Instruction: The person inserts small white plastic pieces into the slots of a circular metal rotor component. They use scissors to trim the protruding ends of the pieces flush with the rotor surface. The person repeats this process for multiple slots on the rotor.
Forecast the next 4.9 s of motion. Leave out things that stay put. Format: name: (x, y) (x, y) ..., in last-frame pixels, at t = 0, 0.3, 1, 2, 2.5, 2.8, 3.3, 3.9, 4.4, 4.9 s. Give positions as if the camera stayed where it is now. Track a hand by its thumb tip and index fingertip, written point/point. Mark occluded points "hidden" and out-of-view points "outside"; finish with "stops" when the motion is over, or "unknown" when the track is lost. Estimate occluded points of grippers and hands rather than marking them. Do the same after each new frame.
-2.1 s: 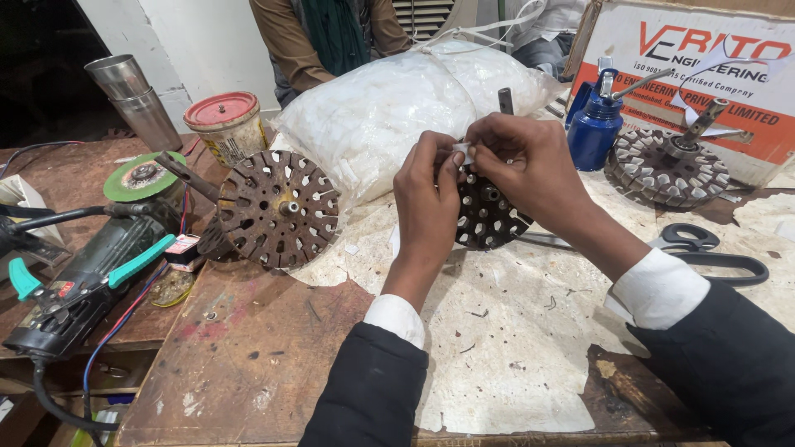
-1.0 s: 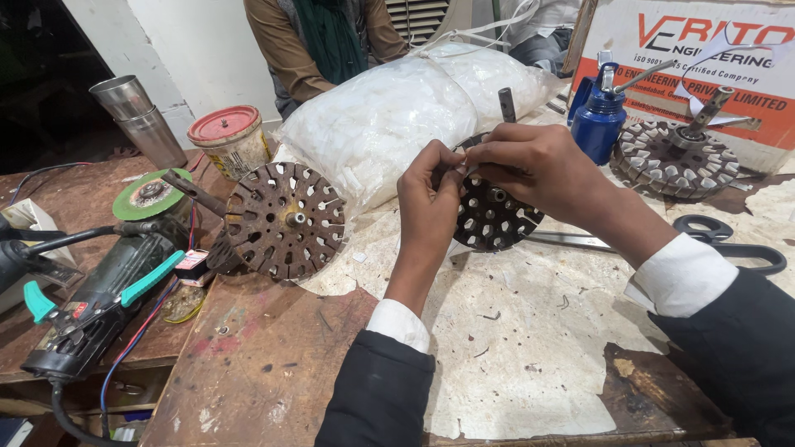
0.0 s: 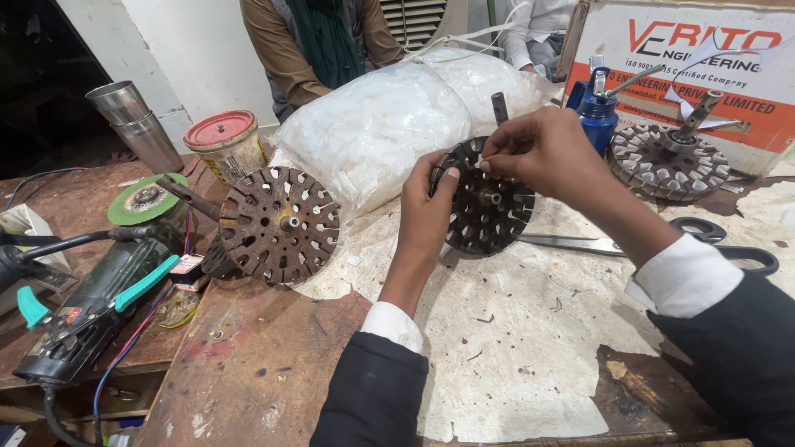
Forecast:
small white plastic piece: (479, 163) (476, 166) (470, 161) (461, 169) (457, 173) (455, 171) hidden hidden hidden hidden
left hand: (453, 168)/(456, 155) (456, 170)/(459, 160) (458, 171)/(461, 163) (458, 172)/(459, 167) (470, 173)/(445, 161) (467, 172)/(449, 166) (463, 171)/(448, 171) (463, 175)/(446, 171) (461, 173)/(440, 177) (460, 174)/(441, 177)
right hand: (493, 164)/(490, 154) (486, 166)/(485, 156) (477, 161)/(480, 148) (475, 169)/(472, 153) (466, 202)/(471, 115) (466, 214)/(460, 142) (464, 214)/(458, 144) (461, 213)/(456, 144) (463, 209)/(453, 147) (464, 207)/(455, 147)

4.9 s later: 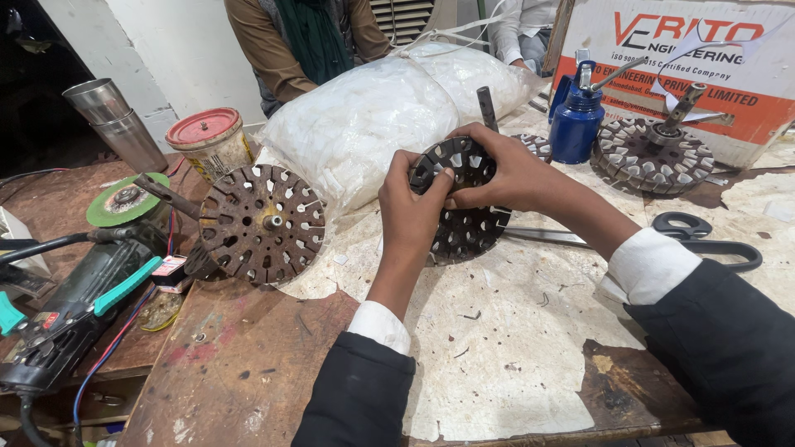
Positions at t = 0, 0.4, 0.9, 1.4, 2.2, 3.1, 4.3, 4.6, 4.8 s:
small white plastic piece: hidden hidden (442, 167) (442, 167) (448, 165) (454, 174) (451, 156) stops
left hand: (449, 170)/(430, 173) (434, 173)/(434, 164) (413, 156)/(432, 163) (415, 153)/(433, 167) (439, 177)/(438, 159) (437, 173)/(442, 163) (425, 159)/(424, 134) (446, 165)/(450, 142) (451, 165)/(450, 141)
right hand: (453, 203)/(443, 143) (447, 207)/(440, 142) (439, 170)/(438, 144) (443, 171)/(445, 142) (456, 173)/(455, 157) (454, 179)/(467, 165) (462, 154)/(456, 149) stops

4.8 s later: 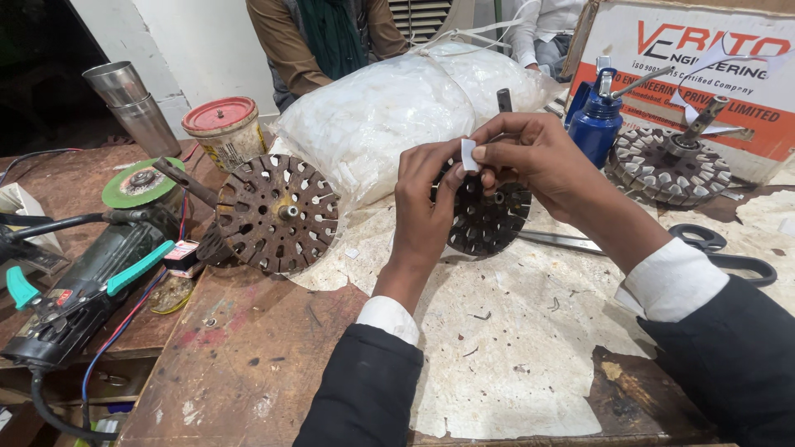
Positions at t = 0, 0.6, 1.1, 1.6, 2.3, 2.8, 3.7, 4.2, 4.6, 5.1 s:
small white plastic piece: (470, 155) (457, 157) (452, 158) (452, 156) (549, 200) (513, 170) (450, 147) (490, 165) hidden hidden
large black-handled scissors: (661, 252) (661, 252) (661, 252) (661, 252) (632, 256) (645, 227) (565, 231) (569, 160) (520, 191) (521, 181)
left hand: (464, 165)/(465, 142) (455, 161)/(454, 157) (451, 163)/(449, 162) (451, 159)/(448, 162) (552, 205)/(541, 202) (513, 170)/(519, 170) (450, 149)/(460, 146) (491, 160)/(502, 157) (432, 154)/(444, 148) (436, 164)/(441, 153)
right hand: (479, 152)/(472, 146) (469, 165)/(469, 163) (469, 165)/(462, 159) (472, 166)/(461, 153) (595, 257)/(597, 240) (604, 227)/(607, 212) (582, 254)/(569, 240) (568, 233)/(585, 187) (528, 260)/(533, 197) (529, 256)/(544, 190)

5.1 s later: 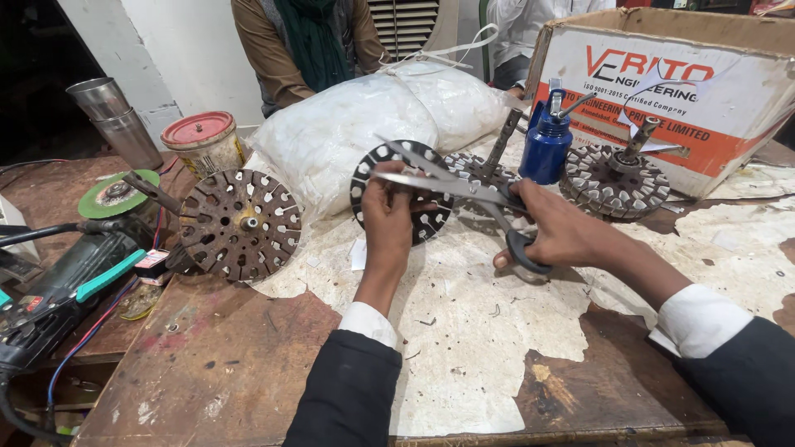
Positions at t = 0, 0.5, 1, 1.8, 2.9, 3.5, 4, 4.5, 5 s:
small white plastic piece: hidden hidden hidden (430, 176) (434, 178) (439, 180) (444, 184) stops
left hand: (407, 177)/(412, 166) (424, 174)/(426, 176) (422, 177)/(429, 170) (433, 176)/(437, 179) (435, 174)/(441, 176) (441, 179)/(444, 180) (446, 185)/(449, 184) (455, 186)/(457, 189) (447, 184)/(450, 179)
right hand: (497, 265)/(514, 201) (499, 265)/(514, 203) (501, 266)/(509, 220) (516, 257)/(519, 232) (525, 250)/(527, 236) (519, 261)/(535, 237) (518, 262)/(535, 238) (516, 258)/(533, 240) (517, 259)/(523, 217)

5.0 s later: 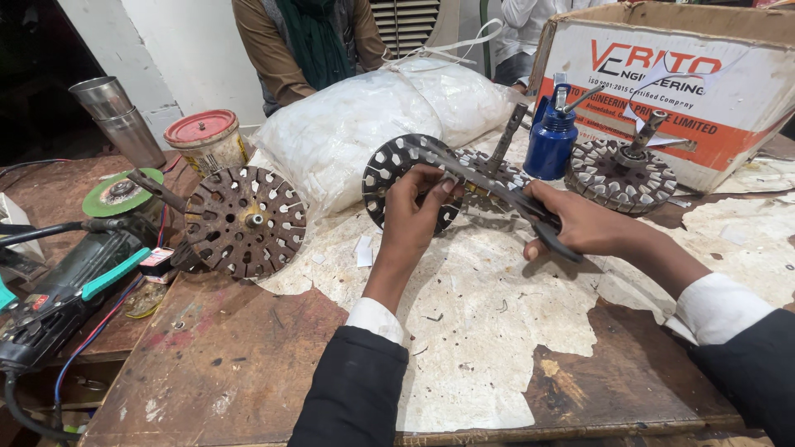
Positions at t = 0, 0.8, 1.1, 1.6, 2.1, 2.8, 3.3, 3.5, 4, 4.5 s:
large black-handled scissors: (497, 190) (485, 187) (484, 187) (484, 187) (487, 188) (475, 202) (493, 190) stops
left hand: (450, 181)/(454, 176) (431, 178)/(435, 172) (429, 177)/(435, 170) (434, 183)/(439, 177) (434, 185)/(441, 180) (446, 190)/(441, 194) (445, 175)/(446, 180) (446, 176)/(445, 179) (438, 184)/(442, 178) (439, 189)/(448, 185)
right hand: (522, 256)/(527, 214) (507, 257)/(535, 208) (504, 253)/(537, 216) (511, 251)/(546, 212) (509, 248)/(546, 215) (505, 257)/(532, 217) (517, 259)/(539, 194) (521, 259)/(551, 209) (512, 258)/(547, 224) (511, 261)/(541, 224)

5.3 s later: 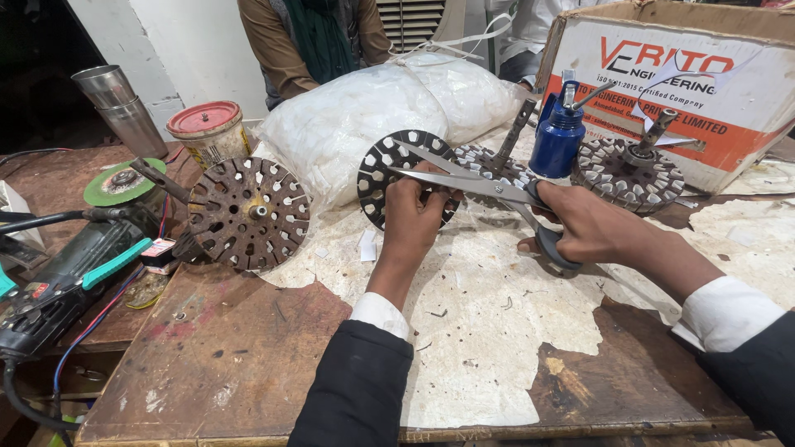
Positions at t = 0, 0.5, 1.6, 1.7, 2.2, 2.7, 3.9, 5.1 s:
small white plastic piece: hidden hidden (463, 173) (463, 170) (446, 162) (454, 163) (424, 156) hidden
large black-handled scissors: (499, 189) (500, 189) (527, 188) (525, 185) (541, 218) stops
left hand: (444, 188)/(457, 180) (452, 188)/(458, 183) (466, 173)/(465, 171) (466, 171)/(467, 168) (447, 164)/(449, 160) (451, 168)/(459, 159) (410, 159)/(413, 163) (439, 162)/(406, 153)
right hand: (518, 247)/(554, 216) (527, 239)/(560, 213) (596, 238)/(576, 217) (594, 207)/(589, 204) (463, 169)/(451, 156) (467, 162)/(459, 156) (432, 153)/(427, 144) (430, 202)/(417, 133)

